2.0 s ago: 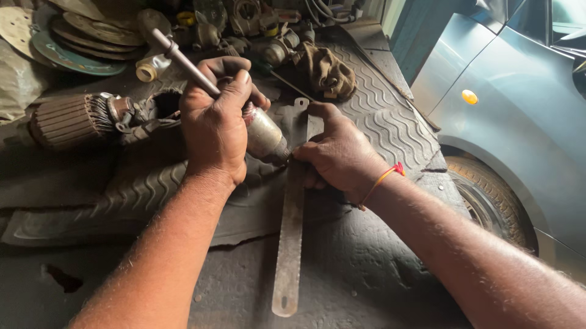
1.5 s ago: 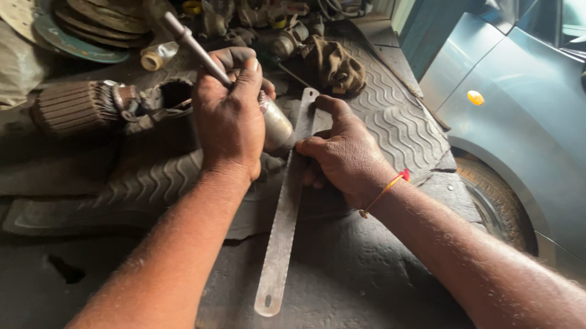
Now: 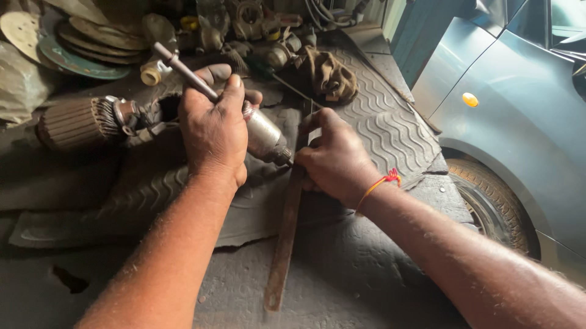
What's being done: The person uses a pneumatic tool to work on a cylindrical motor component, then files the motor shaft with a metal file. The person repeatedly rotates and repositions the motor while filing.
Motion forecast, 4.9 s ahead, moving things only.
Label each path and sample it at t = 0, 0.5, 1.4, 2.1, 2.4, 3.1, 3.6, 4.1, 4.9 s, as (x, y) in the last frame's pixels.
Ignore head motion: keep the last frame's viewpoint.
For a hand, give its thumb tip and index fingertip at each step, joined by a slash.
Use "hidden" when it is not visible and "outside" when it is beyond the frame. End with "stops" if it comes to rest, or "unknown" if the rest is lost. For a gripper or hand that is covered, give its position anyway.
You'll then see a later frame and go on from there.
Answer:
flat metal hacksaw blade: (291, 206) (276, 202) (313, 189) (401, 94) (341, 125) (331, 135) (333, 131) (331, 134) (339, 133)
left hand: (237, 80)/(230, 72) (244, 86)/(230, 74) (234, 73)/(238, 76) (244, 76)/(242, 80) (240, 72)/(238, 74) (249, 71)/(250, 74) (248, 74)/(250, 73) (247, 75)/(252, 71) (261, 105)/(250, 70)
right hand: (296, 154)/(303, 130) (287, 152)/(293, 136) (344, 152)/(322, 142) (436, 57)/(433, 42) (321, 134)/(308, 126) (286, 181)/(300, 155) (291, 132)/(308, 137) (294, 136)/(309, 141) (296, 157)/(321, 143)

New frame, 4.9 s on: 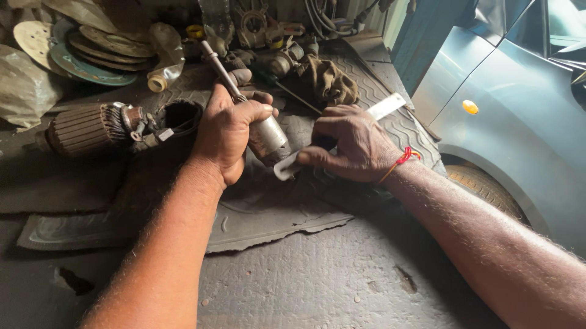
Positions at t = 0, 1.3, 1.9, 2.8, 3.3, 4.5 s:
flat metal hacksaw blade: (340, 136) (336, 139) (328, 147) (332, 157) (335, 154) (313, 148)
left hand: (264, 109)/(252, 75) (279, 102)/(274, 84) (280, 104)/(266, 99) (267, 107)/(256, 86) (269, 109)/(245, 73) (262, 110)/(242, 77)
right hand: (298, 159)/(322, 146) (297, 163)/(294, 149) (291, 169)/(289, 158) (293, 174)/(294, 166) (287, 175)/(290, 166) (279, 167)/(284, 160)

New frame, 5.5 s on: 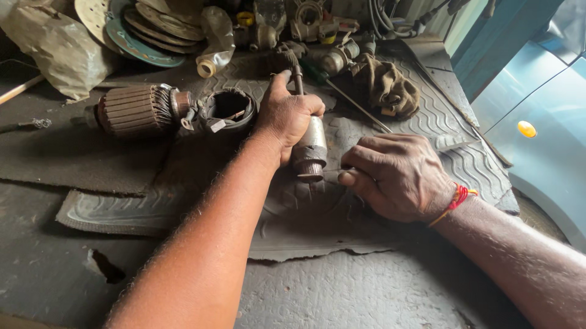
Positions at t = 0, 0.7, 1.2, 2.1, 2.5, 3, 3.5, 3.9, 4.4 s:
small motor armature with long shaft: (310, 136) (314, 137) (314, 136) (319, 138) (321, 137) (323, 134) (329, 135) (320, 126) (317, 129)
flat metal hacksaw blade: (389, 159) (385, 159) (389, 156) (399, 162) (401, 157) (405, 159) (404, 161) (409, 147) (413, 147)
left hand: (318, 111)/(295, 71) (320, 94)/(308, 82) (319, 93)/(308, 82) (326, 88)/(304, 74) (326, 91)/(324, 84) (323, 97)/(325, 82) (334, 90)/(321, 45) (321, 58)/(293, 12) (306, 21)/(309, 38)
right hand: (342, 178)/(351, 169) (335, 171)/(356, 172) (334, 169)/(359, 172) (337, 175)/(364, 175) (336, 170)/(365, 172) (344, 164)/(376, 167) (353, 174)/(376, 175) (373, 155)/(384, 151) (356, 170)/(368, 142)

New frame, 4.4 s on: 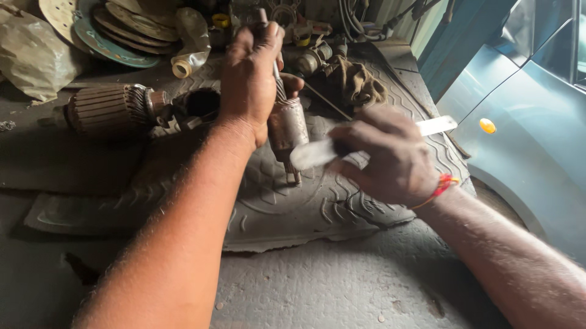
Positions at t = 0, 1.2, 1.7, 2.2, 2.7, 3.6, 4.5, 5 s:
flat metal hacksaw blade: (374, 140) (361, 153) (373, 157) (371, 158) (364, 157) (369, 157) stops
left hand: (274, 25)/(278, 42) (289, 14)/(294, 34) (288, 13)/(289, 32) (289, 7)/(309, 24) (267, 14)/(297, 30) (259, 8)/(291, 24) (254, 12)/(289, 38) (258, 14)/(291, 39)
right hand: (324, 162)/(334, 136) (310, 193)/(316, 161) (307, 191)/(313, 169) (308, 189)/(318, 170) (302, 184)/(316, 166) (303, 191)/(310, 171) (305, 190)/(310, 165) (305, 195)/(313, 173)

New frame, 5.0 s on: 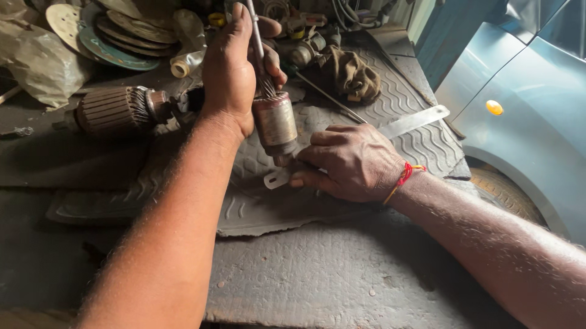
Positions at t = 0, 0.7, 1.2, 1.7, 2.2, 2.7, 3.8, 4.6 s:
small motor armature with long shaft: (274, 119) (271, 118) (271, 120) (283, 112) (300, 146) (295, 196) (283, 176) (281, 173)
flat metal hacksaw blade: (357, 146) (349, 147) (354, 148) (379, 112) (390, 105) (391, 116) (402, 148) (392, 144)
left hand: (236, 8)/(272, 31) (227, 8)/(263, 27) (231, 10)/(262, 30) (225, 0)/(242, 35) (214, 96)/(250, 118) (279, 281)/(291, 230) (301, 190)/(279, 180) (308, 183)/(287, 166)
right hand: (295, 183)/(304, 161) (289, 183)/(303, 161) (290, 183)/(306, 165) (322, 129)/(341, 97) (338, 99)/(343, 89) (331, 114)/(339, 109) (321, 148)/(309, 127) (320, 140)/(298, 126)

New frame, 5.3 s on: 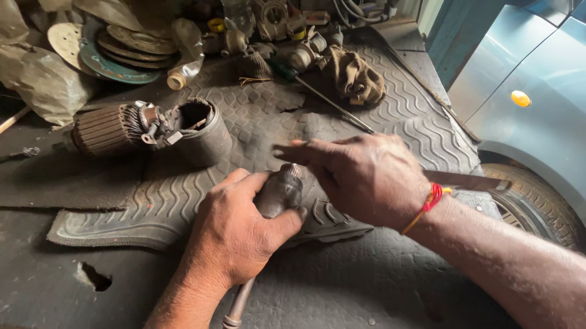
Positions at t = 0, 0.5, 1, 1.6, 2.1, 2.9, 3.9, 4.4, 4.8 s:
flat metal hacksaw blade: (392, 170) (393, 168) (389, 180) (391, 180) (399, 173) (385, 154) (374, 145) (376, 144) (379, 141)
left hand: (297, 213)/(280, 193) (296, 214)/(279, 192) (289, 205)/(273, 181) (291, 206)/(270, 182) (294, 208)/(275, 180) (292, 205)/(271, 171) (298, 208)/(276, 180) (306, 212)/(288, 163) (307, 216)/(287, 165)
right hand: (310, 167)/(285, 152) (311, 164)/(287, 144) (312, 174)/(290, 155) (307, 165)/(287, 148) (319, 158)/(296, 139) (314, 145)/(308, 130) (311, 142)/(306, 116) (309, 143)/(304, 121) (314, 141)/(308, 116)

